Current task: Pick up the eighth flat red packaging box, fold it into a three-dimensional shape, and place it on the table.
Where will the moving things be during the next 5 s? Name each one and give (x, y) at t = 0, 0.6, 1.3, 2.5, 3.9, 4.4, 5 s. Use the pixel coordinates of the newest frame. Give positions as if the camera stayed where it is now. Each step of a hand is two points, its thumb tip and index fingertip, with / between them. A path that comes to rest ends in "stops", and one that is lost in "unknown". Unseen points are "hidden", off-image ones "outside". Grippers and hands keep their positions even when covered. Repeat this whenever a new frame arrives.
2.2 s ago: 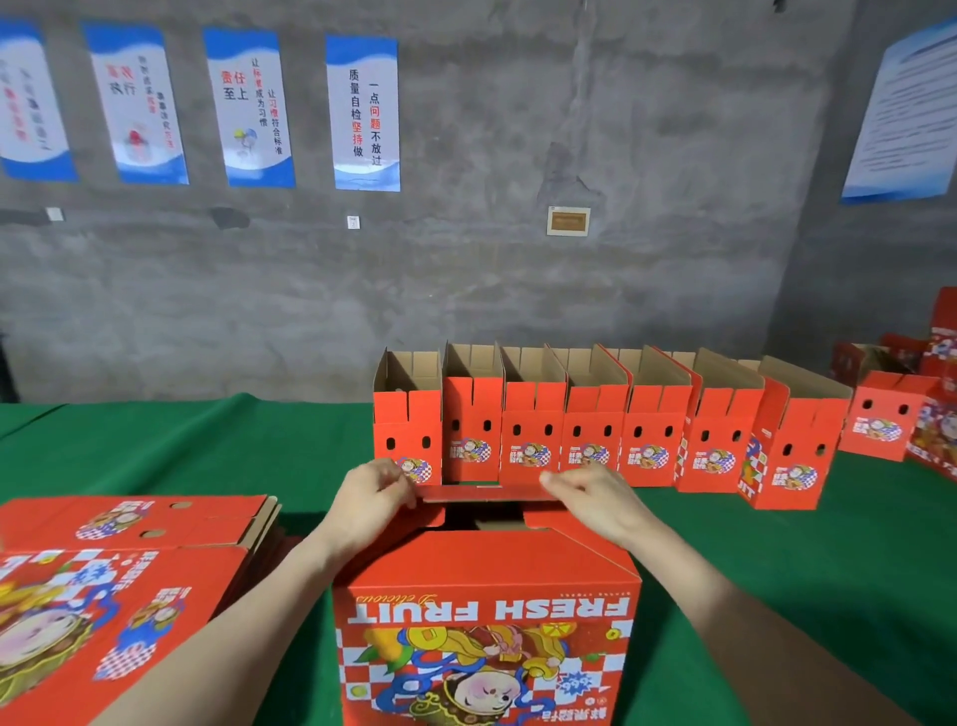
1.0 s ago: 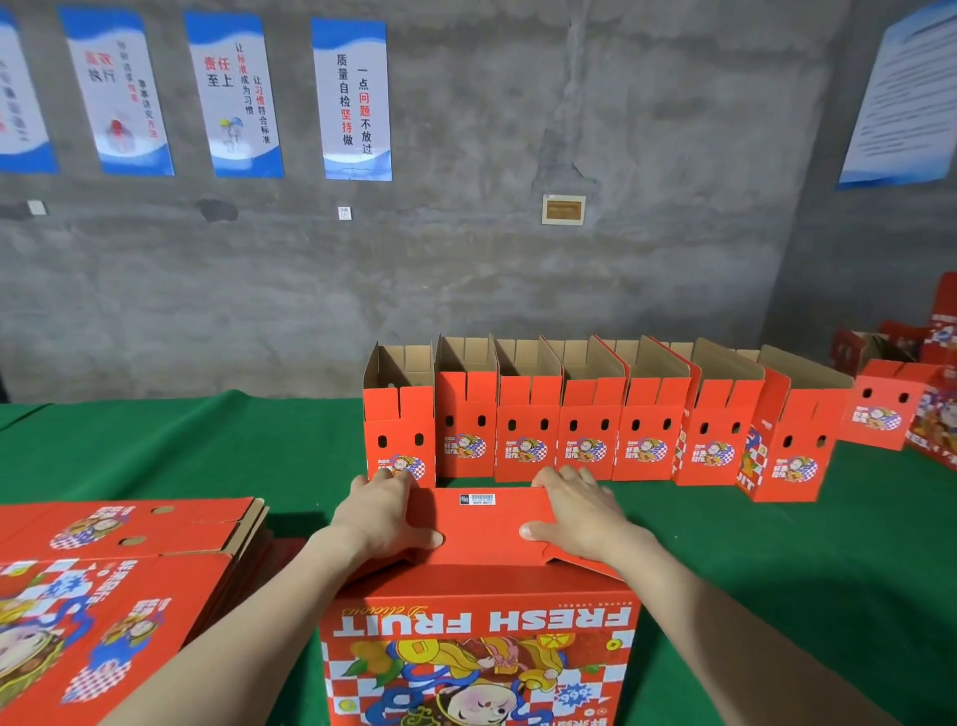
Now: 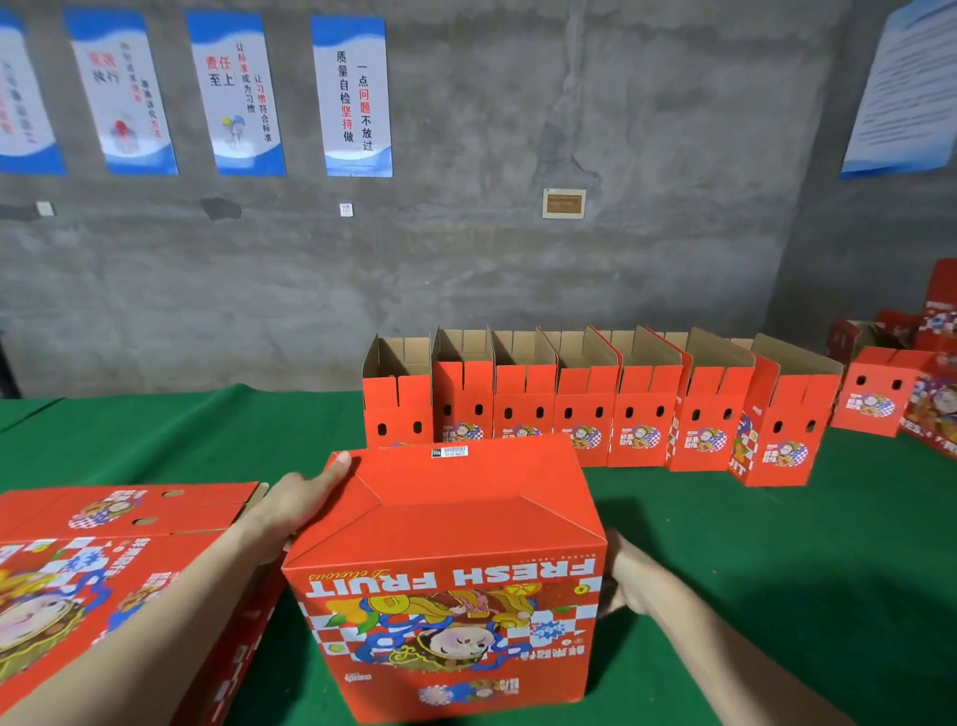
red fruit packaging box: (446, 576) (461, 508) (479, 502) (381, 496) (339, 409) (396, 407) (402, 403)
left hand: (352, 451)/(339, 515) (338, 493)/(342, 500) (450, 512)/(443, 502) (340, 523)/(352, 478) (306, 385)/(315, 379) (364, 381)/(370, 374) (374, 413)/(373, 366)
right hand: (566, 515)/(565, 563) (561, 498)/(562, 457) (513, 556)/(509, 516) (410, 576)/(419, 559) (351, 471)/(340, 440) (401, 468)/(398, 434) (402, 464)/(402, 433)

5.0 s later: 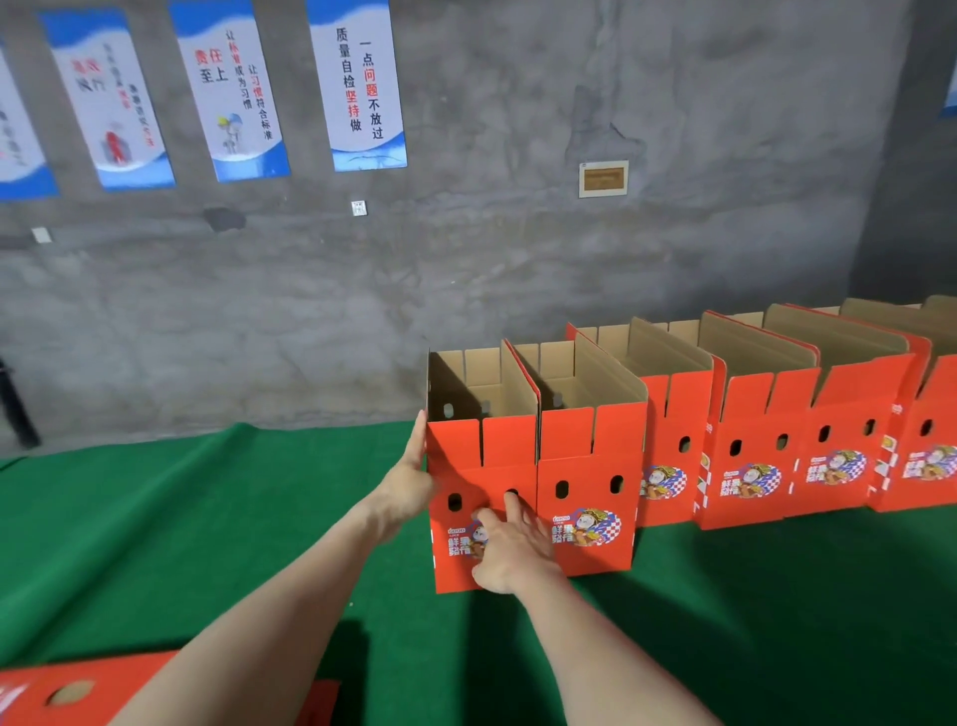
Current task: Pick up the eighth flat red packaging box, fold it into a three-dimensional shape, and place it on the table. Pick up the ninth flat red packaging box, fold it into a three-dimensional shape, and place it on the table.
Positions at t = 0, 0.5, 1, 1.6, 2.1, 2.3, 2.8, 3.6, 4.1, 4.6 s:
red fruit packaging box: (75, 689) (75, 689) outside outside outside outside hidden hidden hidden outside
left hand: (432, 487)/(424, 404) (389, 533)/(408, 505) outside outside outside outside unknown
right hand: (484, 567)/(475, 507) (395, 591)/(395, 560) outside outside outside outside outside unknown

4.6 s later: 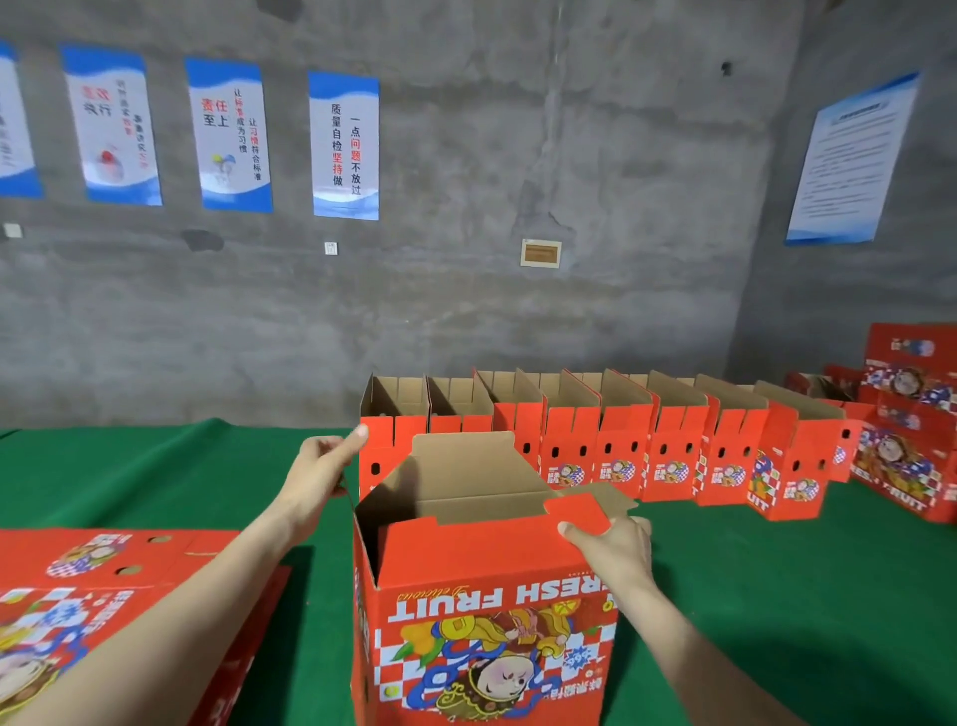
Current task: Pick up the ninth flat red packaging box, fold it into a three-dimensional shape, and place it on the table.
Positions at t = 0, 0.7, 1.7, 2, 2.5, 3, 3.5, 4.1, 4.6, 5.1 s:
red fruit packaging box: (486, 591) (487, 602) (479, 597) (478, 603) (475, 604) (475, 622) (475, 629) (473, 631) (468, 634) (437, 587)
left hand: (374, 428)/(359, 450) (410, 542)/(400, 478) (414, 532)/(413, 472) (396, 527)/(416, 473) (404, 528)/(420, 524) (396, 510)/(409, 519) (436, 541)/(397, 494) (432, 531)/(396, 488) (427, 526)/(390, 485) (370, 507)/(336, 493)
right hand: (558, 523)/(591, 539) (547, 526)/(582, 472) (533, 529)/(516, 517) (546, 512)/(530, 494) (545, 529)/(539, 458) (534, 500)/(533, 516) (533, 541)/(531, 502) (529, 528)/(535, 488) (585, 518)/(564, 542) (544, 527)/(537, 565)

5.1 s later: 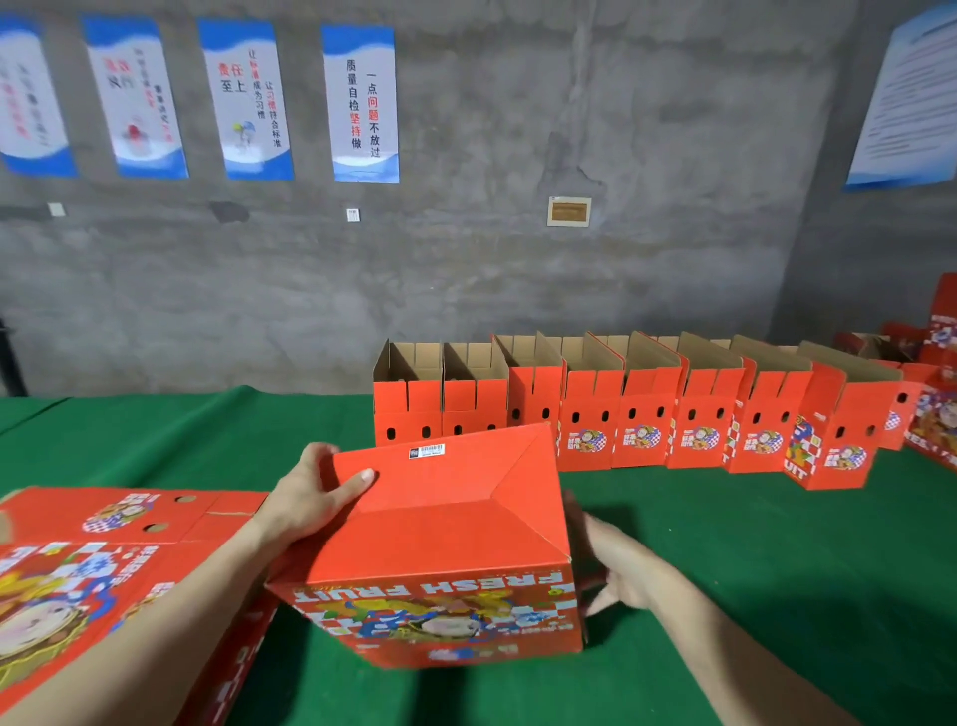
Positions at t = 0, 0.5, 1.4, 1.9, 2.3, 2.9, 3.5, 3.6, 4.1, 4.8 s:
red fruit packaging box: (437, 551) (476, 502) (472, 562) (464, 530) (329, 419) (311, 398) (344, 417) stops
red fruit packaging box: (82, 581) (82, 581) (82, 581) (82, 581) (82, 581) (82, 581) (82, 581) (82, 581) (82, 581) outside
left hand: (368, 471)/(337, 456) (377, 500)/(377, 539) (432, 531)/(438, 525) (417, 546)/(438, 502) (270, 412)/(278, 400) (270, 367)/(279, 357) (334, 439)/(308, 416) (336, 439)/(331, 421) (297, 445)/(302, 439) (149, 605)/(146, 606)
right hand: (547, 493)/(542, 531) (479, 511)/(513, 473) (514, 680)/(503, 631) (462, 624)/(486, 612) (352, 505)/(342, 476) (319, 472)/(303, 440) (340, 474)/(335, 447) (345, 466)/(340, 442) (303, 463)/(313, 444) (189, 655)/(230, 594)

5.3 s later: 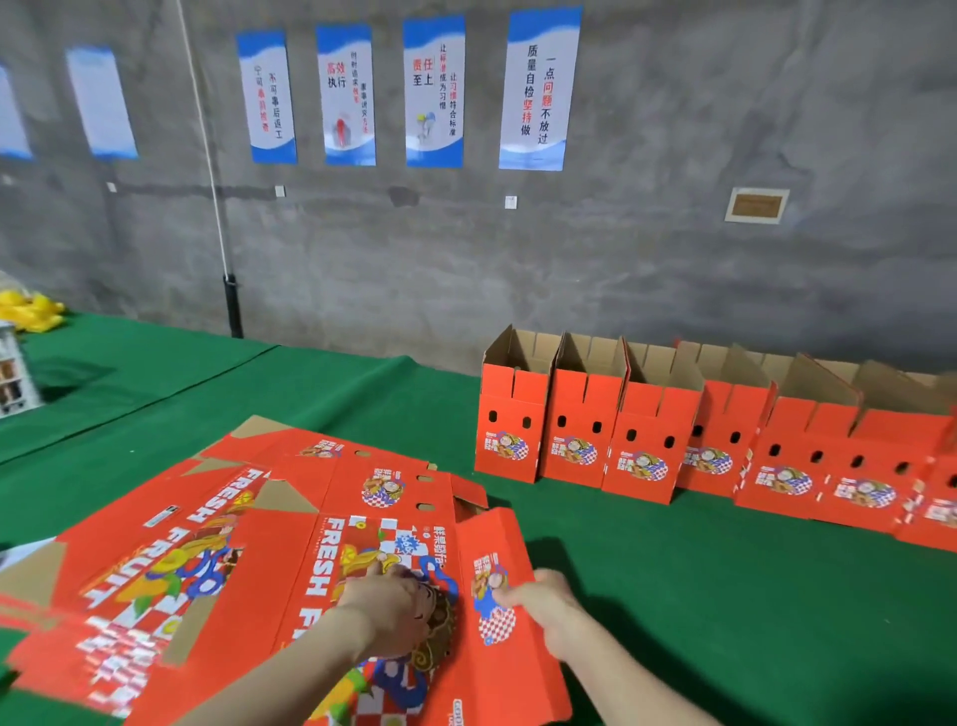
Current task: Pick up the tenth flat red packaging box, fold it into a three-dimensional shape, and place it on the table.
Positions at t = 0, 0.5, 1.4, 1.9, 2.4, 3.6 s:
red fruit packaging box: (381, 591) (561, 560) (903, 695) (956, 665) outside (791, 545)
left hand: (424, 614)/(420, 580) (447, 495)/(377, 484) (657, 516)/(676, 506) (691, 423)/(717, 464) (705, 479)/(731, 461) (630, 465)/(672, 450)
right hand: (492, 609)/(504, 595) (652, 536)/(649, 508) (755, 530)/(724, 542) (751, 551)/(731, 528) (817, 518)/(834, 520) (873, 426)/(862, 433)

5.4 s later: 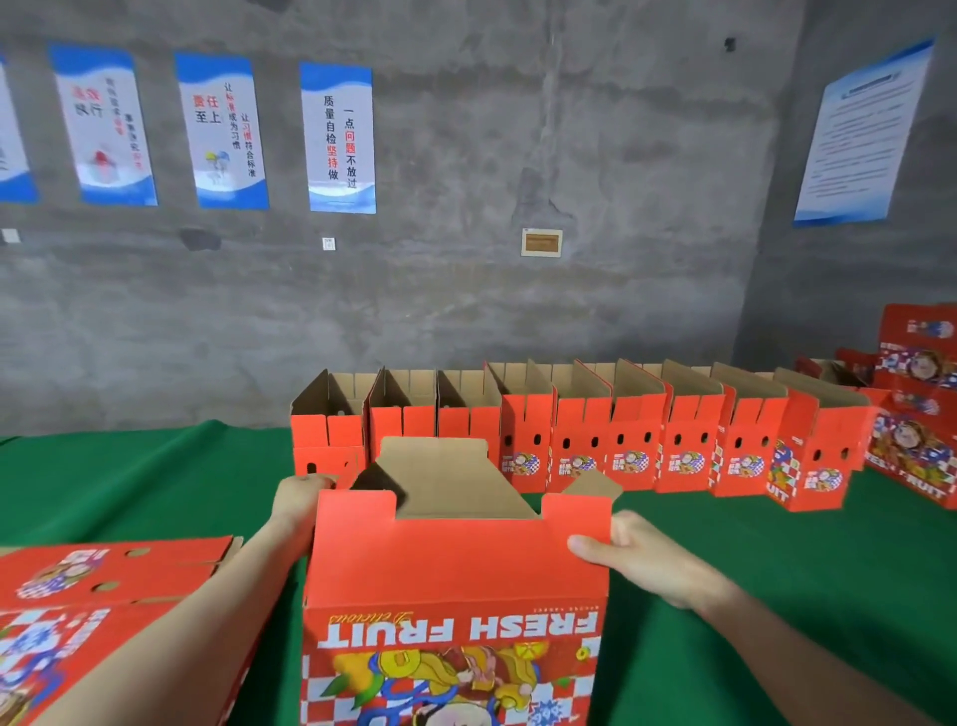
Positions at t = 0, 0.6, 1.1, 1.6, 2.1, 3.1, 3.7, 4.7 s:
red fruit packaging box: (456, 599) (477, 603) (478, 548) (482, 584) (461, 617) (471, 610) (478, 618) (462, 629)
left hand: (337, 473)/(339, 481) (388, 515)/(365, 533) (354, 498)/(357, 503) (324, 509)/(341, 519) (323, 595)/(334, 546) (405, 562)/(404, 480) (377, 527)/(396, 525) (413, 557)/(383, 502)
right hand: (566, 541)/(552, 539) (562, 521)/(555, 529) (570, 511)/(567, 528) (579, 468)/(575, 503) (552, 568)/(548, 544) (554, 556)/(541, 530) (563, 483)/(548, 479) (516, 542)/(526, 493)

